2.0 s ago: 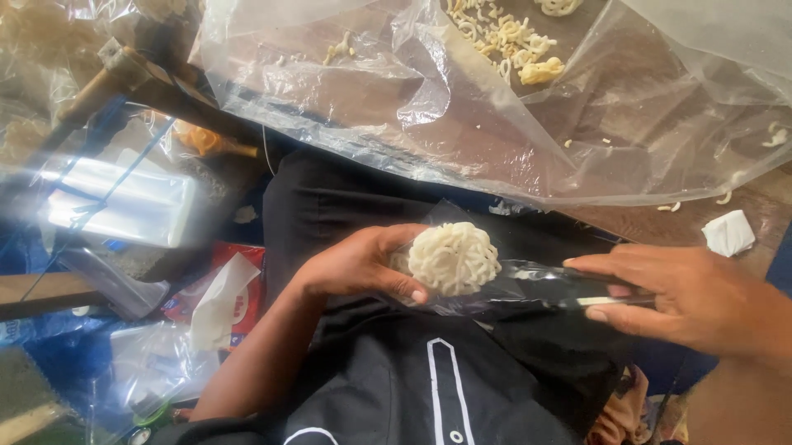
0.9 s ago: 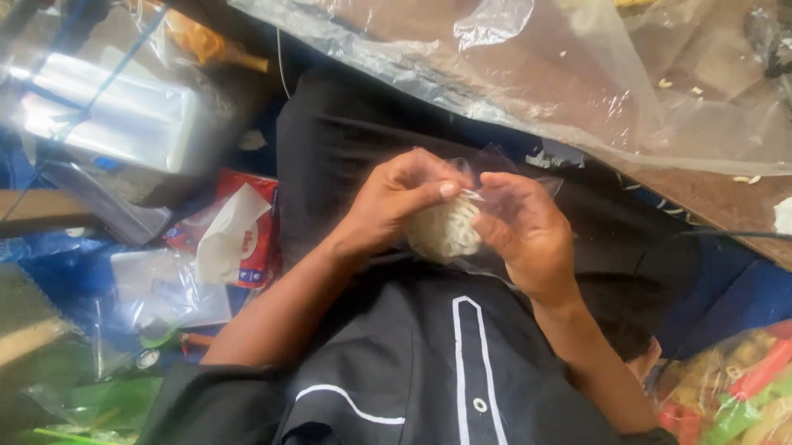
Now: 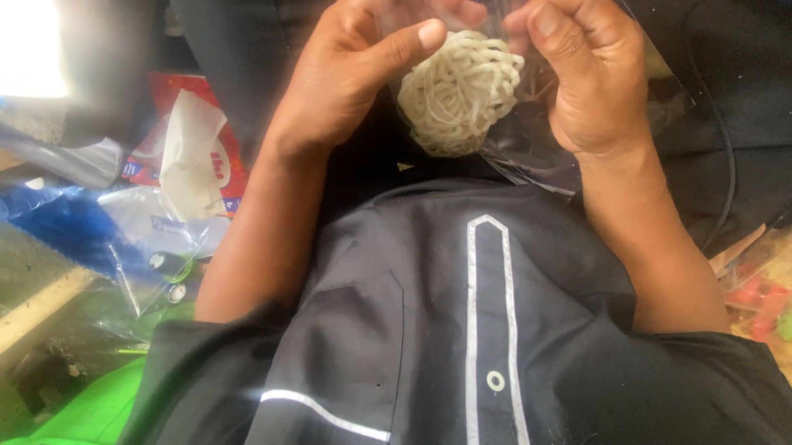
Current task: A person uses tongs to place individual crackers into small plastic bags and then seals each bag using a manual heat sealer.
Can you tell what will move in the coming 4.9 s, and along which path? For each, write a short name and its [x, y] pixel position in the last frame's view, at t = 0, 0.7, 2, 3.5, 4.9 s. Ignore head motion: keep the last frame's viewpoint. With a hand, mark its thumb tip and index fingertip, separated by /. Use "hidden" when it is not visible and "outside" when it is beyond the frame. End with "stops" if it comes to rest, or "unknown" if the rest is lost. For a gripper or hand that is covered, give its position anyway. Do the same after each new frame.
small clear bag filled with crackers: [458, 93] [411, 80] outside outside hidden
left hand: [439, 36]/[468, 17] [319, 30]/[321, 8] outside [2, 229]/outside [483, 102]/[471, 83]
right hand: [538, 18]/[522, 22] outside outside unknown

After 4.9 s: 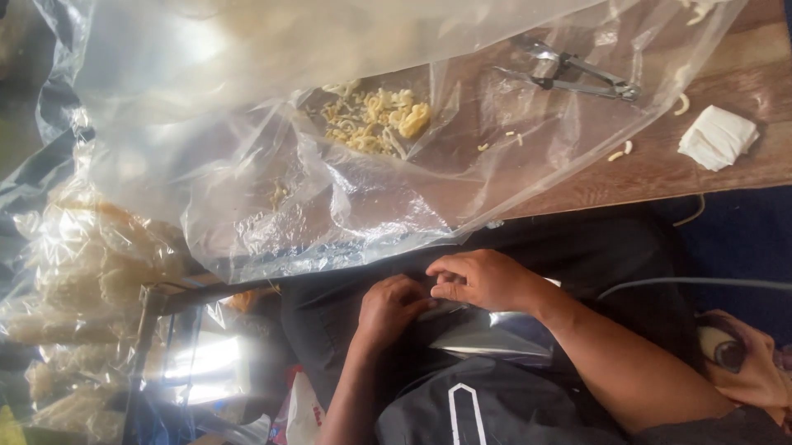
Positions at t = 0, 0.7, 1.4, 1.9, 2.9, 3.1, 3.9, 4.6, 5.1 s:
black and metal tongs: [567, 70] [567, 70] [567, 70] [567, 70] [567, 70] [567, 70] [567, 70] [567, 70] [583, 50]
small clear plastic bag: [464, 315] [469, 304] [466, 295] [457, 289] [458, 281] [460, 287] [458, 289] [467, 309] [437, 314]
left hand: [434, 305]/[423, 298] [436, 304]/[432, 296] [431, 286]/[422, 281] [426, 286]/[421, 282] [410, 281]/[414, 285] [414, 289]/[420, 269] [403, 280]/[404, 282] [429, 340]/[426, 329] [395, 337]/[412, 333]
right hand: [436, 293]/[435, 277] [472, 294]/[469, 274] [480, 279]/[478, 260] [470, 285]/[468, 264] [500, 253]/[495, 263] [495, 259]/[491, 269] [505, 289]/[503, 278] [465, 273]/[471, 265] [591, 85]/[609, 43]

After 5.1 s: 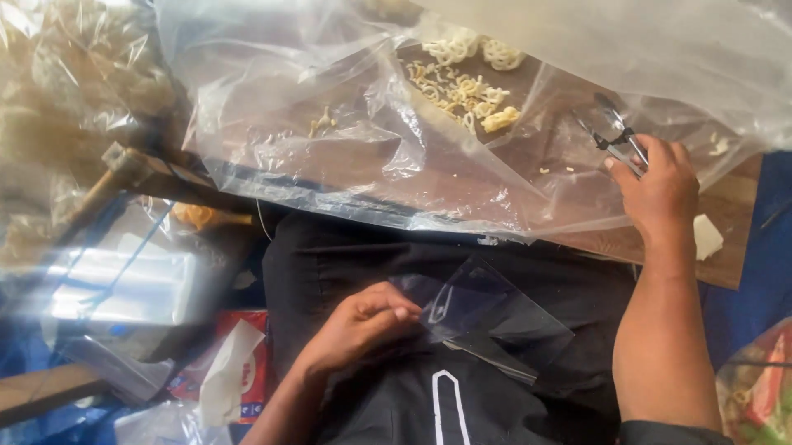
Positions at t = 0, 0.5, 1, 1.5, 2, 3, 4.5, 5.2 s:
black and metal tongs: [619, 136] [469, 62] [506, 114] [569, 198] [557, 248] [558, 95] [551, 262] [605, 150]
small clear plastic bag: [452, 303] [380, 280] [356, 249] [396, 236] [409, 263] [395, 313] [401, 275] [390, 278]
round white lattice cracker: [448, 43] [448, 43] [450, 80] [472, 166] [449, 237] [388, 326] [397, 279] [388, 283]
round white lattice cracker: [501, 52] [501, 52] [501, 52] [501, 52] [501, 52] [501, 52] [459, 250] [396, 281]
left hand: [403, 315]/[416, 316] [362, 272]/[374, 279] [340, 255]/[339, 250] [383, 243]/[374, 237] [392, 273]/[393, 258] [371, 334]/[388, 302] [371, 304]/[384, 249] [364, 303]/[370, 246]
right hand: [610, 163]/[635, 140] [496, 75]/[496, 90] [533, 130]/[533, 128] [618, 223]/[607, 195] [603, 272]/[592, 231] [591, 118]/[584, 117] [604, 278]/[585, 239] [627, 195]/[644, 146]

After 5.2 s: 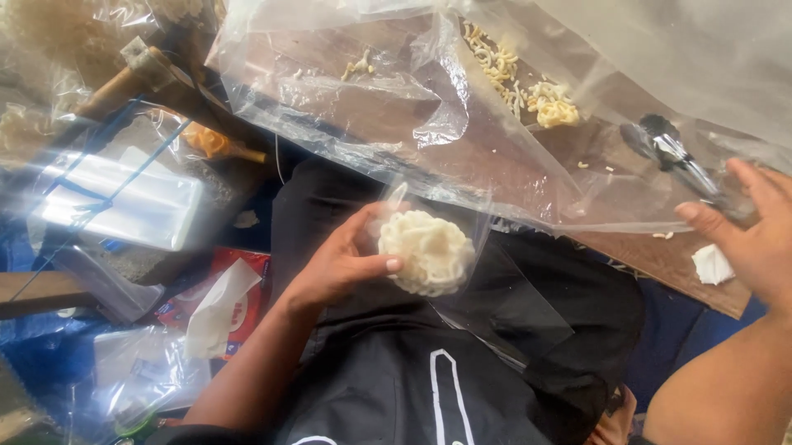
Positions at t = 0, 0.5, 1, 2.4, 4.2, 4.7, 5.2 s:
black and metal tongs: [678, 161] [656, 166] stops
small clear plastic bag: [429, 247] [372, 239] [274, 214] [142, 223] hidden hidden hidden
round white lattice cracker: [418, 253] [372, 250] [277, 223] [146, 229] hidden hidden hidden
round white lattice cracker: [432, 252] [368, 246] [254, 219] [133, 227] hidden hidden hidden
small clear plastic bag: [507, 309] [507, 309] [507, 309] [507, 309] [507, 309] [540, 291] [521, 286]
left hand: [399, 268]/[412, 210] [358, 223]/[369, 208] [192, 212]/[211, 203] [51, 261]/[31, 261] outside/[10, 116] [451, 249]/[439, 219] [442, 251]/[438, 239]
right hand: [684, 213]/[715, 166] [381, 217]/[379, 212] [293, 145]/[294, 152] [131, 150]/[146, 137] [451, 261]/[444, 247] [486, 251]/[485, 237] [467, 261]/[469, 227]

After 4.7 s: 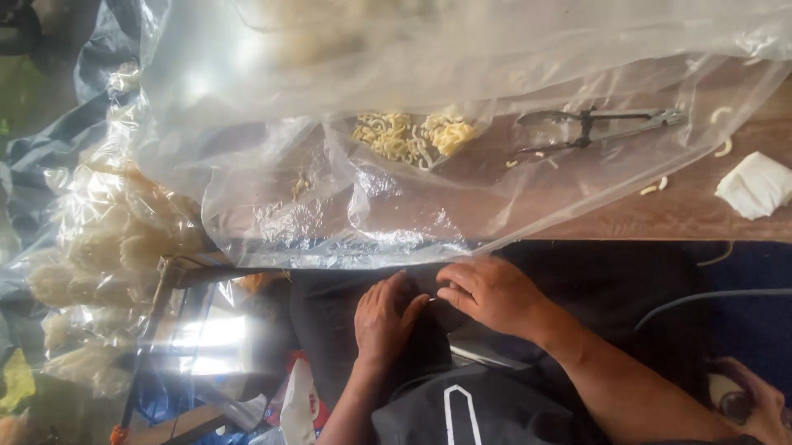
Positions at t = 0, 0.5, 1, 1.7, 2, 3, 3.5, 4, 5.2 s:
black and metal tongs: [592, 127] [592, 127] [592, 127] [592, 127] [592, 127] [606, 133] outside hidden [575, 153]
small clear plastic bag: [470, 331] [464, 326] [442, 325] [439, 321] [448, 321] [432, 332] [431, 331] [422, 328] [446, 327]
left hand: [427, 298]/[403, 276] [425, 301]/[419, 291] [422, 316]/[417, 309] [408, 292]/[411, 296] [405, 293]/[418, 297] [410, 290]/[419, 286] [410, 292]/[419, 286] [405, 293]/[411, 285] [425, 346]/[411, 299]
right hand: [443, 294]/[443, 279] [441, 306]/[431, 272] [428, 298]/[438, 246] [458, 298]/[468, 309] [461, 295]/[474, 299] [623, 157]/[633, 114] [517, 16]/outside unknown

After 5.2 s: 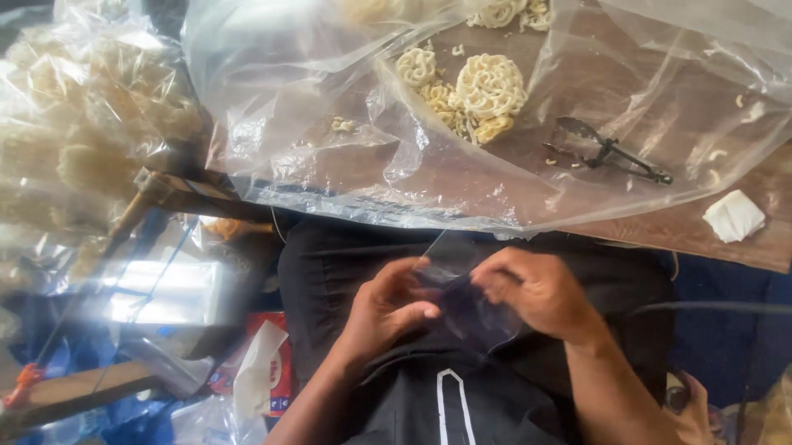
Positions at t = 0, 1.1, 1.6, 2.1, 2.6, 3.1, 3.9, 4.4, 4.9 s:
black and metal tongs: [606, 150] [606, 150] [606, 150] [589, 146] [560, 138] [371, 145] [504, 79] [507, 130] [557, 139]
small clear plastic bag: [468, 297] [467, 293] [414, 277] [430, 293] [417, 279] [371, 244] [305, 227] [302, 218] [377, 297]
large translucent plastic sack: [452, 105] [452, 105] [452, 105] [452, 105] [452, 105] [452, 105] [367, 133] [427, 139] [418, 144]
left hand: [438, 315]/[425, 268] [416, 334]/[442, 250] [364, 275]/[382, 271] [398, 300]/[407, 291] [393, 291]/[403, 289] [307, 215]/[320, 203] [259, 205]/[265, 203] [263, 252]/[268, 248] [372, 294]/[391, 298]
right hand: [478, 282]/[473, 283] [483, 284]/[491, 270] [488, 252]/[490, 205] [568, 167]/[595, 127] [555, 173]/[578, 136] [390, 159]/[391, 122] [502, 100]/[519, 72] [517, 154]/[528, 121] [581, 145]/[566, 150]

